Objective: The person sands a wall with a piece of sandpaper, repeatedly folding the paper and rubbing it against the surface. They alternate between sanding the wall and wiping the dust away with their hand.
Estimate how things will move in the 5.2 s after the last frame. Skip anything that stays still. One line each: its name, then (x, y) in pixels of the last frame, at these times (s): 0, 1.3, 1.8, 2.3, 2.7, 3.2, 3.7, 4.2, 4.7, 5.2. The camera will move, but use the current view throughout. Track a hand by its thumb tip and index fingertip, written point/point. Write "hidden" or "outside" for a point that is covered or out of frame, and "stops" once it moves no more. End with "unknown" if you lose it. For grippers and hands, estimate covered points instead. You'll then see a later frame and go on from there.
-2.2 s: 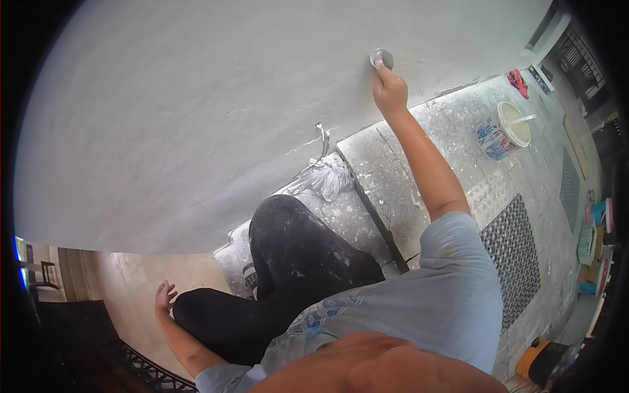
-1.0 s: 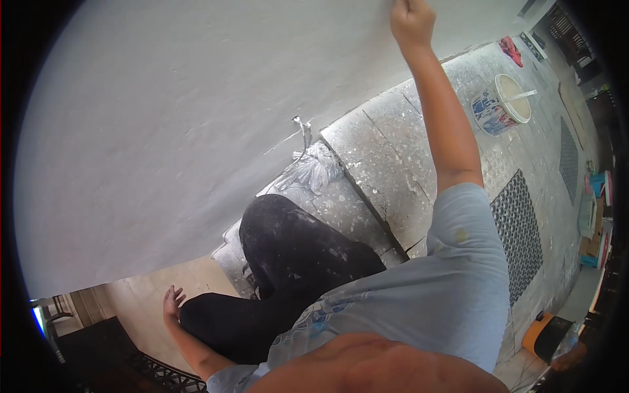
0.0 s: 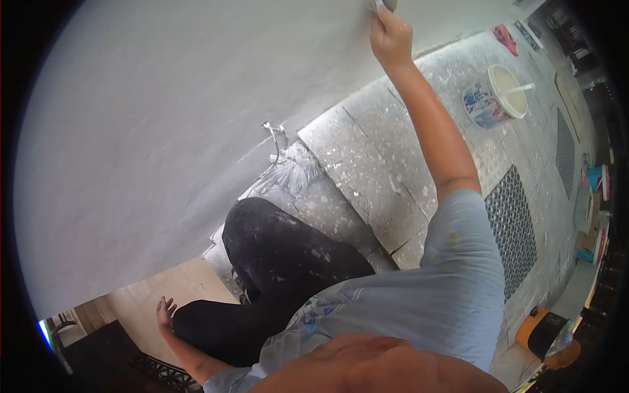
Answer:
folded piece of sandpaper: (385, 5) outside (233, 194) (214, 246) (209, 272) (196, 263) (190, 292) (192, 298) (190, 309) (191, 317)
left hand: (162, 295)/(163, 293) (159, 309)/(161, 308) (130, 298)/(123, 294) (167, 272)/(151, 259) (201, 276)/(201, 264) (188, 270)/(195, 264) (184, 299)/(189, 293) (188, 309)/(192, 301) (185, 317)/(188, 309) (185, 325)/(188, 313)
right hand: (381, 10)/outside (372, 10)/outside (236, 206)/(243, 213) (217, 255)/(224, 255) (219, 280)/(216, 278) (229, 201)/(218, 189) (429, 36)/(433, 39) (333, 7)/outside outside (359, 51)/(380, 31)

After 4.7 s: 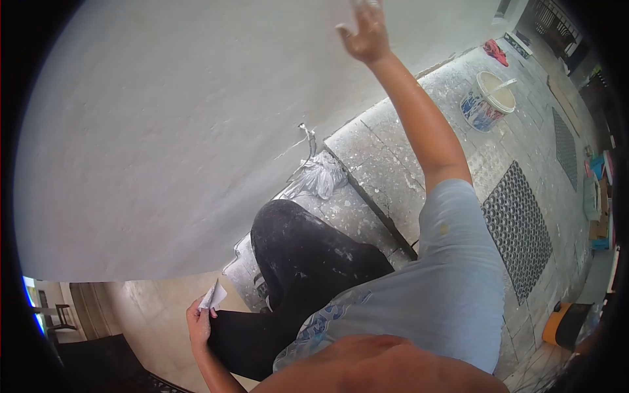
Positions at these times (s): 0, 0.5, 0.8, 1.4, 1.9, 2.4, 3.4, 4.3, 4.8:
folded piece of sandpaper: (213, 296) (213, 303) (225, 284) (216, 284) (219, 269) (247, 280) (280, 210) (269, 203) (266, 200)
left hand: (207, 303)/(211, 296) (205, 311)/(210, 299) (216, 291)/(219, 285) (206, 284)/(206, 282) (210, 278)/(210, 279) (241, 283)/(250, 284) (255, 225)/(252, 216) (163, 216)/(148, 214) (170, 222)/(148, 213)
right hand: (344, 21)/outside (372, 65)/(385, 50) (266, 191)/(259, 163) (217, 235)/(218, 210) (221, 270)/(212, 254) (271, 302)/(260, 295) (270, 212)/(273, 211) (255, 196)/(255, 191) (263, 196)/(254, 191)

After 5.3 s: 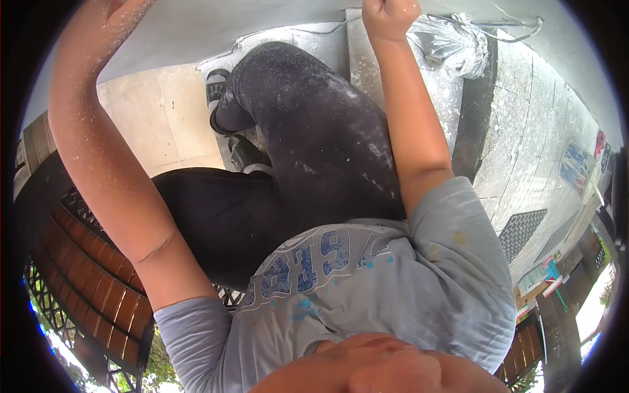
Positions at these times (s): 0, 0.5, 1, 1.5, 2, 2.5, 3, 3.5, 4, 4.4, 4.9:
folded piece of sandpaper: (383, 3) outside (381, 2) outside outside outside outside outside (385, 10) outside (382, 2)
right hand: outside (381, 2)/outside outside outside (370, 2)/outside outside (367, 0)/outside outside (368, 11)/outside (365, 3)/outside (369, 8)/outside

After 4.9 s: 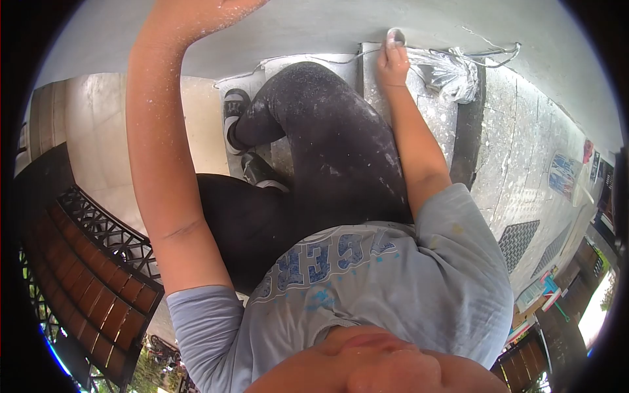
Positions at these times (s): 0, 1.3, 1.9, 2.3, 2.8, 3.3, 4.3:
folded piece of sandpaper: (395, 38) (404, 38) (384, 74) (350, 85) (277, 62) (287, 76) (374, 45)
right hand: (384, 43)/(386, 31) (391, 48)/(393, 33) (394, 50)/(381, 41) (376, 87)/(334, 65) (290, 104)/(277, 82) (293, 90)/(293, 77) (391, 35)/(384, 32)

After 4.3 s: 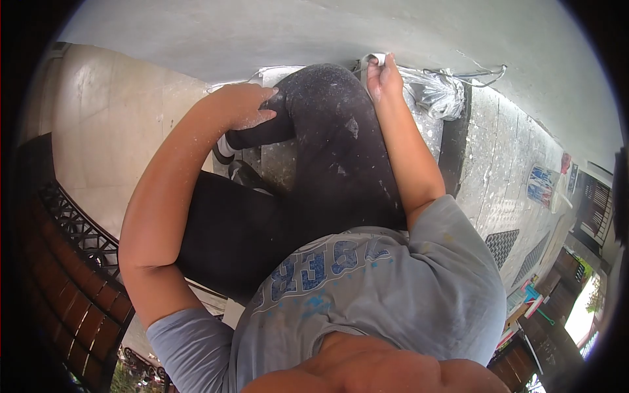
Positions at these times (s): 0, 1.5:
folded piece of sandpaper: (374, 62) (356, 47)
right hand: (391, 54)/(385, 51) (369, 47)/(367, 45)

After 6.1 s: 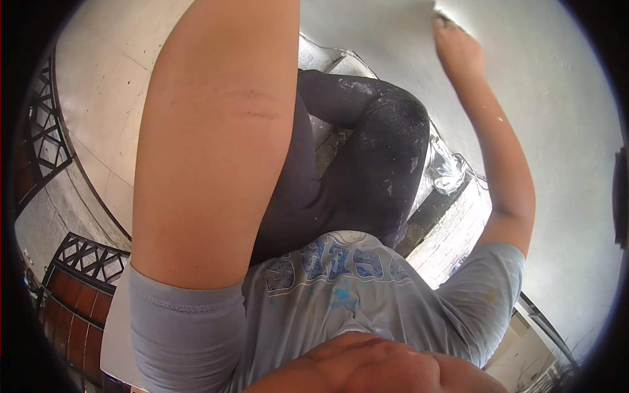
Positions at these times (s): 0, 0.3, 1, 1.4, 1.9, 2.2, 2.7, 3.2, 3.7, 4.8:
folded piece of sandpaper: hidden hidden hidden (352, 146) (355, 133) (355, 132) (430, 121) (514, 118) (563, 77) (550, 69)

